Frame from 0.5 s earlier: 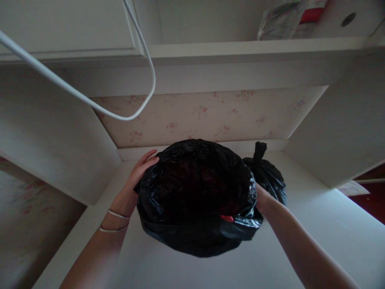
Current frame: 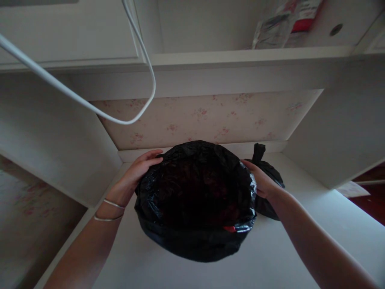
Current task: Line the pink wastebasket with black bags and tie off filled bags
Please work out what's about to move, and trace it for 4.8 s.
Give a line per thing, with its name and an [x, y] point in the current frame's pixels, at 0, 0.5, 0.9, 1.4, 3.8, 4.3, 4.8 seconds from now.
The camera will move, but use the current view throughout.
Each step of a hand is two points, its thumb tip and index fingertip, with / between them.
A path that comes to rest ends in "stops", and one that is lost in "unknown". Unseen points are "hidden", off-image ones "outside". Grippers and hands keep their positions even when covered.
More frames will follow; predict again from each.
empty black trash bag: [196, 201] [202, 191] [204, 189] [205, 186] [123, 144] [123, 180] [123, 198]
left hand: [166, 159]/[164, 152] [169, 160]/[167, 154] [170, 151]/[171, 150] [166, 147]/[166, 146] [86, 129]/[105, 115] unknown
right hand: [233, 174]/[233, 167] [233, 145]/[228, 146] [223, 145]/[217, 139] [232, 140]/[218, 139] [160, 175]/[156, 141] outside outside

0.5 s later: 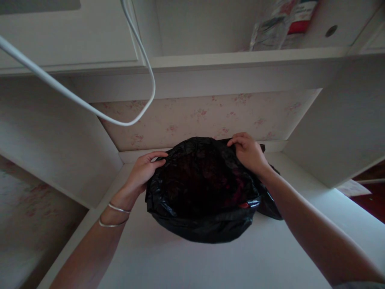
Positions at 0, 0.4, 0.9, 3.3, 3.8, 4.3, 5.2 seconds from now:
empty black trash bag: [202, 190] [203, 189] [204, 184] [124, 147] [124, 182] [124, 198] [114, 205]
left hand: [169, 161]/[167, 155] [170, 151]/[171, 151] [166, 148]/[166, 147] [86, 131]/[106, 116] unknown
right hand: [232, 145]/[228, 146] [223, 145]/[217, 139] [231, 139]/[217, 139] [160, 175]/[156, 141] outside outside [265, 164]/[271, 162]

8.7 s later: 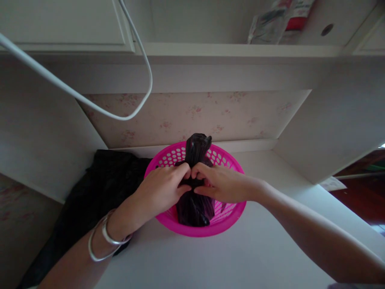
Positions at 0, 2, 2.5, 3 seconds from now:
filled black trash bag: [196, 191] [196, 188] [197, 188] [198, 214]

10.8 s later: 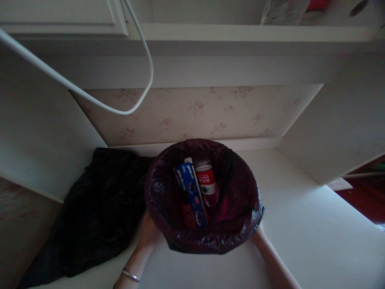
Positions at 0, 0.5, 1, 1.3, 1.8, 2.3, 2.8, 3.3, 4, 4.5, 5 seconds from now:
filled black trash bag: hidden hidden [202, 197] [203, 197] [202, 196] [202, 202] [198, 189] [201, 188] [198, 186] [197, 181] [200, 182]

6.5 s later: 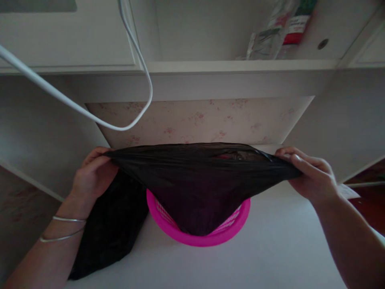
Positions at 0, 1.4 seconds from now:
left hand: [113, 156]/[108, 153] [150, 157]/[148, 152]
right hand: [289, 159]/[283, 162] [238, 170]/[234, 157]

